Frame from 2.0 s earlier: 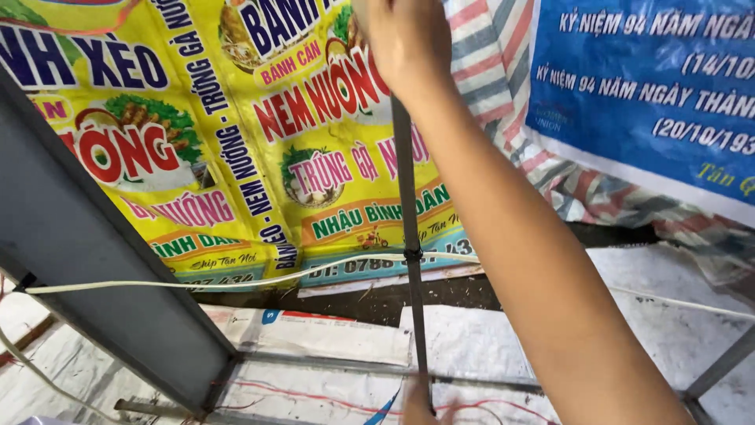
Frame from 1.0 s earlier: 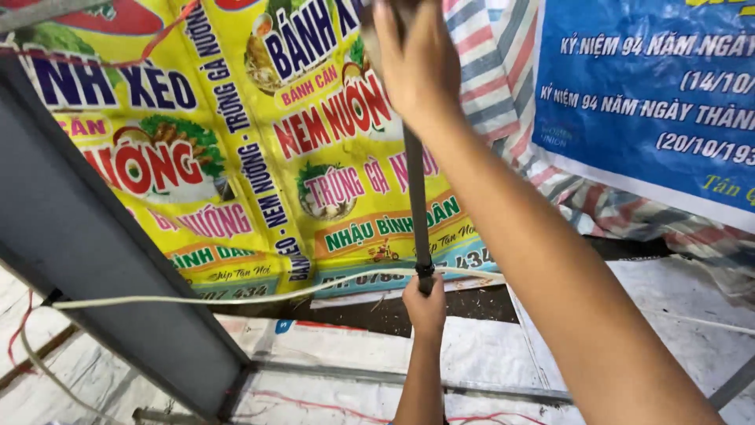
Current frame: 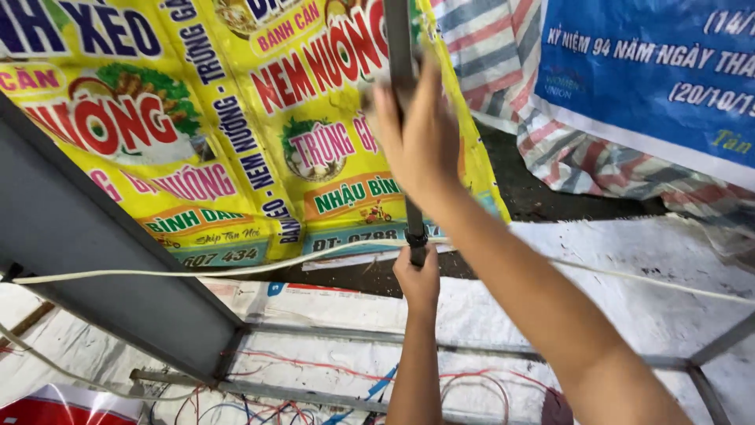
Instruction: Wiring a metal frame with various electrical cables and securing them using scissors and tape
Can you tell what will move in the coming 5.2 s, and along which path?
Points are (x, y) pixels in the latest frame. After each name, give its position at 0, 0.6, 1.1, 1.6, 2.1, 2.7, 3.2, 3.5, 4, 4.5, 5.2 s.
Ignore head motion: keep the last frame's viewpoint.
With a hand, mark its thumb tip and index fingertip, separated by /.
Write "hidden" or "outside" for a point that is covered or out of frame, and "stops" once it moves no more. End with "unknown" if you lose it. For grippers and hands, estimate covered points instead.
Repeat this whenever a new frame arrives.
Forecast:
gray-brown sandpaper piece: (377, 99) (387, 154) (393, 187) (383, 144) (371, 94) (386, 185) (472, 371) (454, 291) hidden hidden (425, 304)
right hand: (369, 85)/(405, 50) (385, 85)/(408, 60) (390, 182)/(433, 140) (382, 53)/(408, 15) (377, 73)/(416, 35) (394, 179)/(420, 132) (473, 353)/(474, 343) (455, 274)/(450, 278) (434, 305)/(409, 289) (413, 313)/(412, 288) (418, 308)/(438, 265)

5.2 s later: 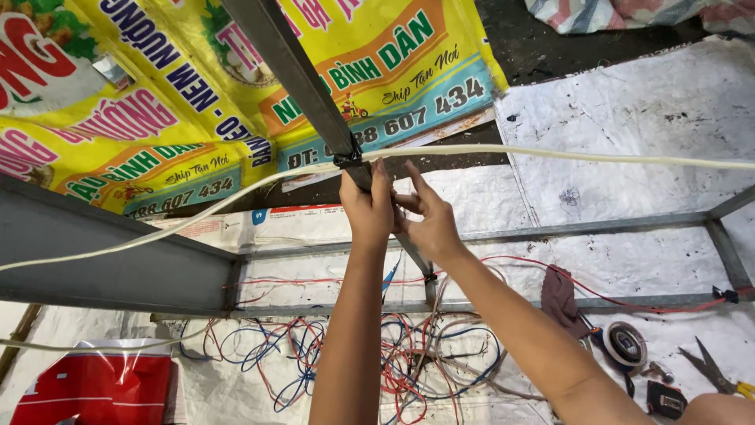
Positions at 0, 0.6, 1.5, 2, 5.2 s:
gray-brown sandpaper piece: (399, 215) (406, 236) (407, 230) (410, 241) hidden
right hand: (392, 220)/(408, 165) (402, 248)/(412, 200) (401, 236)/(418, 187) (413, 249)/(413, 212) unknown

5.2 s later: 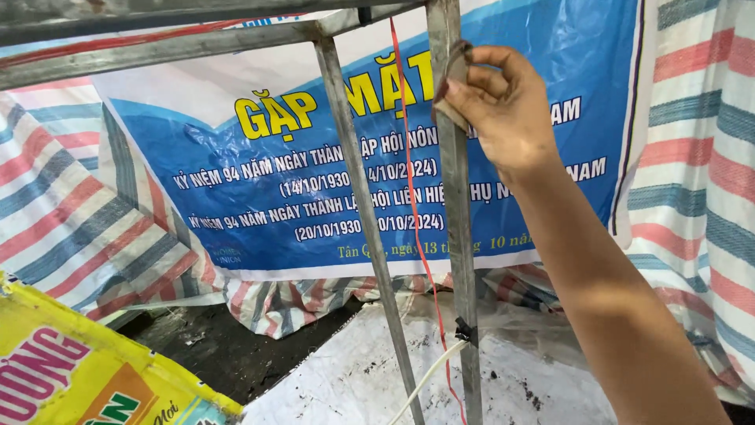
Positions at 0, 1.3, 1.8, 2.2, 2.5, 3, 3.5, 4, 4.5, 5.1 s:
gray-brown sandpaper piece: (453, 85) (462, 185) (454, 114) (454, 59) (450, 127) (446, 181) (459, 229) (455, 210) (456, 134) (454, 154)
right hand: (449, 87)/(465, 62) (451, 206)/(451, 182) (445, 128)/(439, 114) (447, 87)/(447, 57) (439, 138)/(439, 119) (438, 187)/(448, 177) (446, 244)/(450, 238) (433, 221)/(436, 210) (431, 153)/(427, 135) (420, 156)/(420, 140)

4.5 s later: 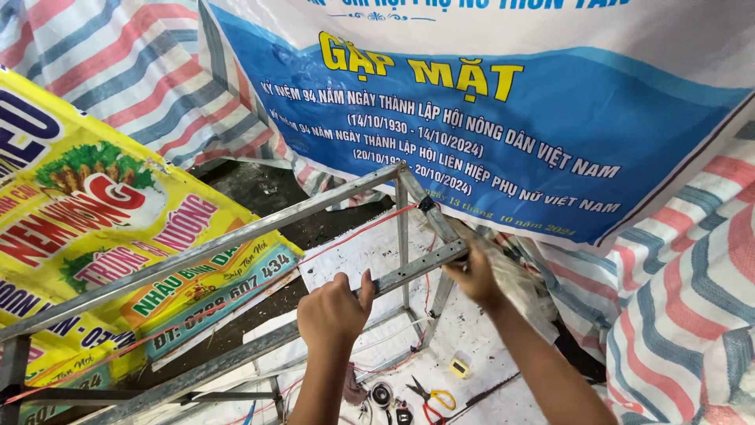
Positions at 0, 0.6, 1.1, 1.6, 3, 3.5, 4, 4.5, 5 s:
gray-brown sandpaper piece: (460, 257) (456, 264) (439, 305) (444, 298) (445, 319) (433, 324) (428, 330) (428, 341) (435, 335)
right hand: (441, 268)/(447, 245) (438, 257)/(443, 243) (431, 297)/(437, 297) (434, 297)/(445, 287) (434, 320)/(437, 312) (424, 320)/(428, 315) (422, 328)/(427, 327) (421, 343)/(425, 339) (427, 328)/(433, 321)

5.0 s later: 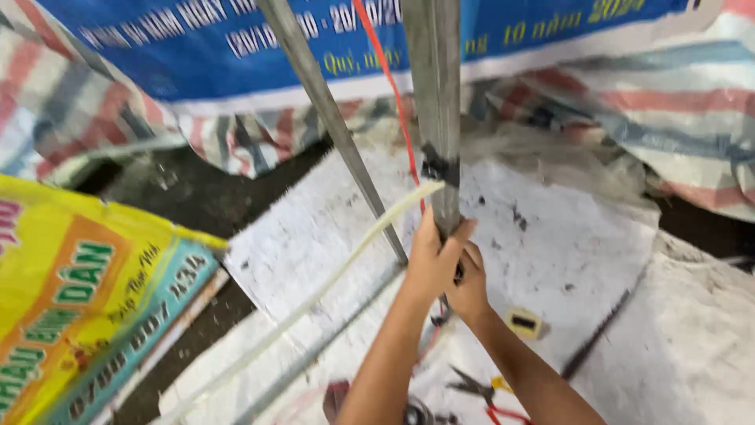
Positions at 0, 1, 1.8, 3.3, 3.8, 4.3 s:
gray-brown sandpaper piece: (458, 272) (452, 298) (477, 310) (462, 343) stops
scissors with red and yellow handles: (488, 392) (488, 392) (488, 392) (486, 372) (485, 367) (458, 424)
left hand: (466, 220)/(458, 218) (461, 215)/(454, 221) (455, 235)/(432, 208) unknown
right hand: (438, 261)/(445, 244) (437, 300)/(448, 289) (469, 310)/(474, 307) (505, 384)/(506, 365) (512, 370)/(502, 360) (480, 407)/(487, 410)

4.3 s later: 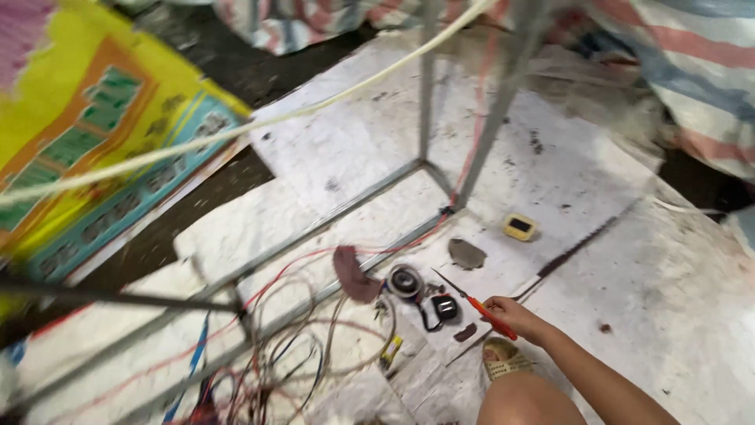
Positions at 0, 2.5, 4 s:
scissors with red and yellow handles: (474, 302) hidden outside

